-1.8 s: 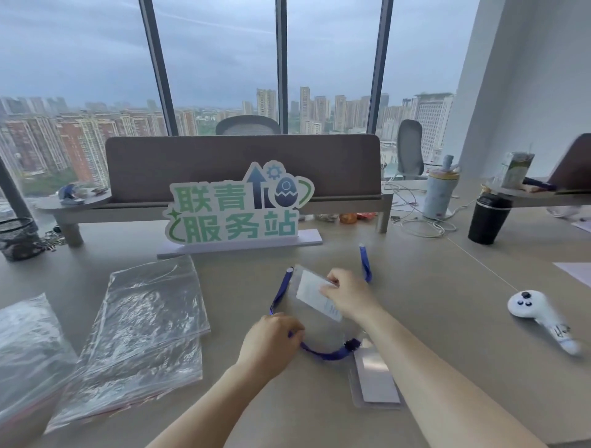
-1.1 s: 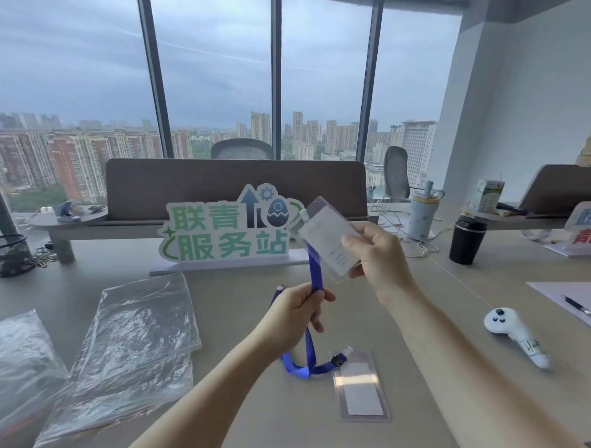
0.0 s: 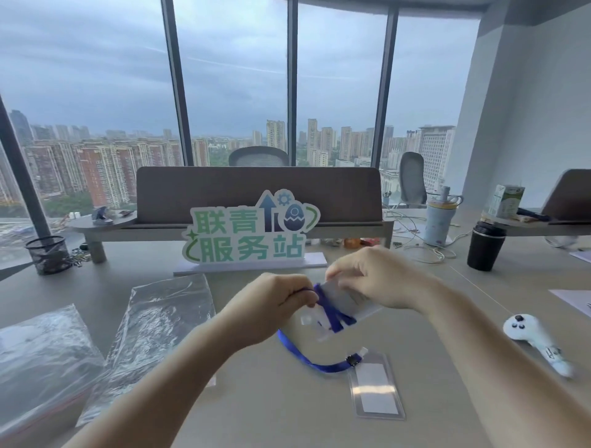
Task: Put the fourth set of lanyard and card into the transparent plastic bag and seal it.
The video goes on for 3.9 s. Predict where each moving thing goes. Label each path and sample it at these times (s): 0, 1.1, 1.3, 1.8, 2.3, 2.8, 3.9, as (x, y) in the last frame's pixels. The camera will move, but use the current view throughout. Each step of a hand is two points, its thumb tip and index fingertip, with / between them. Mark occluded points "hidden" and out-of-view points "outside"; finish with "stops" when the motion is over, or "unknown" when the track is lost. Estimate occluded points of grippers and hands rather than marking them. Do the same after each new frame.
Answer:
card holder with blue lanyard: (340, 307) (254, 299) (234, 319) (217, 331) (237, 356) (236, 358) (205, 323)
clear zip bag: (162, 323) (162, 323) (162, 323) (171, 334) (181, 336) (197, 329) (215, 297)
left hand: (314, 289)/(311, 306) (224, 306)/(234, 314) (200, 321)/(209, 331) (160, 359)/(160, 342) (186, 338)/(197, 333) (209, 347)/(219, 344) (152, 280)/(158, 265)
right hand: (340, 282)/(321, 281) (256, 272)/(255, 263) (224, 301)/(220, 303) (215, 321)/(214, 320) (235, 336)/(233, 337) (237, 342)/(239, 347) (257, 248)/(252, 245)

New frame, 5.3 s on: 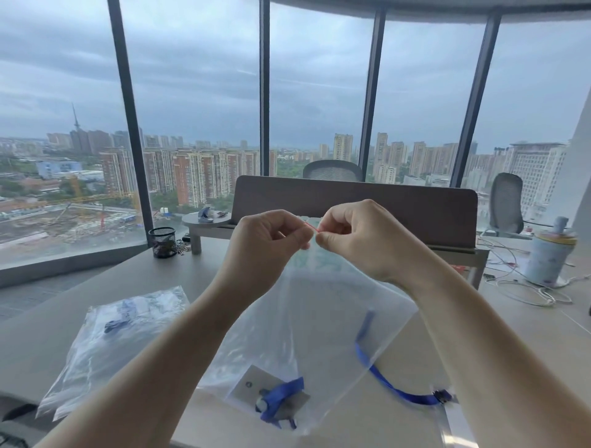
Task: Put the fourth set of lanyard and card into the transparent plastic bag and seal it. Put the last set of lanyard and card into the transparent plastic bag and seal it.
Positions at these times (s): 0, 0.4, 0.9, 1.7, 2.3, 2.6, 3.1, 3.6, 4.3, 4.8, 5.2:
card holder with blue lanyard: (272, 396) (285, 396) (249, 378) (185, 300) (146, 306) (146, 306) hidden hidden hidden hidden hidden
card holder with blue lanyard: (452, 420) (452, 420) (452, 420) (452, 420) (452, 420) (452, 420) (483, 415) (510, 387) (527, 313) (558, 358) (500, 321)
clear zip bag: (305, 337) (301, 323) (258, 307) (169, 248) (166, 337) stops
left hand: (308, 229)/(312, 237) (276, 224)/(279, 236) (194, 218)/(201, 228) (73, 199)/(74, 196) (104, 370)/(98, 370) (248, 351)/(248, 354) (438, 406)/(426, 402) (438, 337)/(434, 346) (460, 357)/(459, 371) (431, 324)/(437, 343) (421, 353)/(414, 361)
right hand: (313, 233)/(321, 246) (327, 243)/(334, 258) (325, 250)/(333, 262) (197, 176)/(202, 184) (218, 351)/(218, 351) (352, 365)/(351, 367) (442, 415)/(484, 420) (459, 402)/(474, 402) (490, 311)/(489, 296) (483, 354)/(460, 342) (451, 308)/(445, 291)

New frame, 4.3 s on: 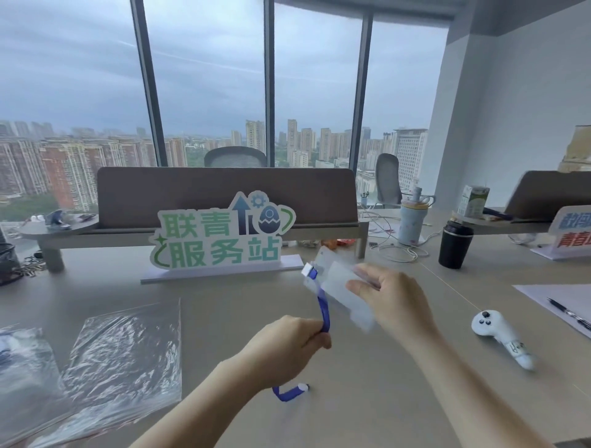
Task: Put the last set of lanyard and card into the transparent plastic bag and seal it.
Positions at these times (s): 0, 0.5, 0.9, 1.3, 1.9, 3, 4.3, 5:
card holder with blue lanyard: (340, 286) (309, 346) (301, 304) (270, 367) (207, 306) (212, 368) (189, 367) (188, 408)
clear zip bag: (120, 365) (120, 365) (120, 365) (120, 365) (120, 365) (132, 361) (186, 351) (222, 317)
left hand: (327, 329)/(329, 342) (296, 305)/(297, 325) (289, 336)/(286, 346) (267, 314)/(275, 327) (216, 320)/(236, 299) (140, 388)/(135, 398) (163, 387)/(184, 355) (141, 238)/(146, 240)
right hand: (350, 281)/(351, 267) (327, 329)/(317, 318) (315, 285)/(312, 269) (298, 344)/(288, 337) (253, 289)/(250, 298) (238, 336)/(232, 338) (255, 350)/(247, 346) (268, 203)/(269, 191)

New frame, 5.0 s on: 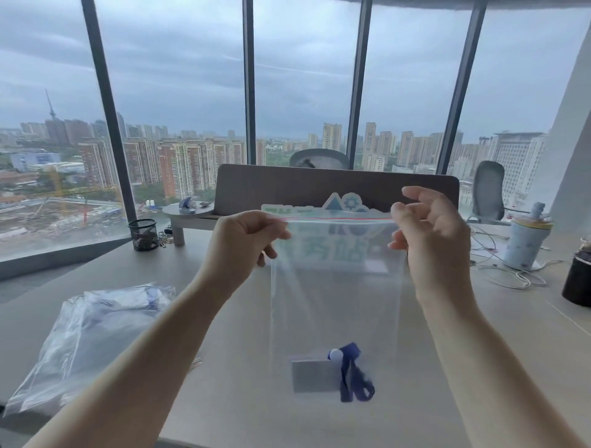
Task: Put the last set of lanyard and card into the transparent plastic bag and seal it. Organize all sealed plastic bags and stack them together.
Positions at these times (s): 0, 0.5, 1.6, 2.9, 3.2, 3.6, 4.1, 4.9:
card holder with blue lanyard: (331, 374) (295, 379) (259, 367) (118, 288) (103, 298) (99, 296) (109, 291) (319, 216)
clear zip bag: (334, 305) (320, 324) (266, 300) (109, 293) (110, 333) (101, 333) (100, 324) (260, 179)
stack of filled clear zip bags: (90, 346) (90, 346) (90, 346) (90, 346) (96, 341) (94, 338) (93, 328) (260, 177)
left hand: (281, 225)/(286, 227) (313, 227)/(314, 231) (213, 211)/(217, 220) (50, 286)/(63, 309) (77, 350)/(59, 373) (76, 337)/(57, 348) (82, 338)/(82, 347) (241, 182)/(248, 180)
right hand: (398, 205)/(399, 194) (323, 226)/(327, 232) (333, 235)/(336, 246) (183, 271)/(186, 292) (162, 325)/(192, 322) (150, 328)/(149, 334) (125, 324)/(134, 328) (281, 184)/(277, 194)

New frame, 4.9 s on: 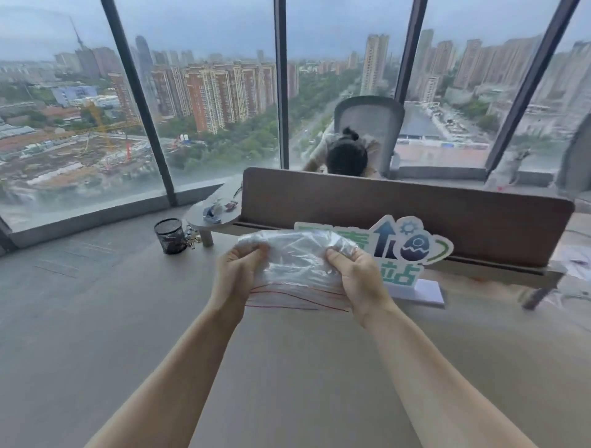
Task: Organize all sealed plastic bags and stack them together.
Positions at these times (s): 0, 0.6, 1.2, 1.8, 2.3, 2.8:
card holder with blue lanyard: (384, 365) outside outside hidden outside outside
clear zip bag: (297, 266) outside outside hidden outside outside
stack of filled clear zip bags: (297, 271) outside outside hidden hidden outside
left hand: (271, 251)/(280, 253) outside outside unknown
right hand: (326, 250)/(319, 257) outside outside unknown

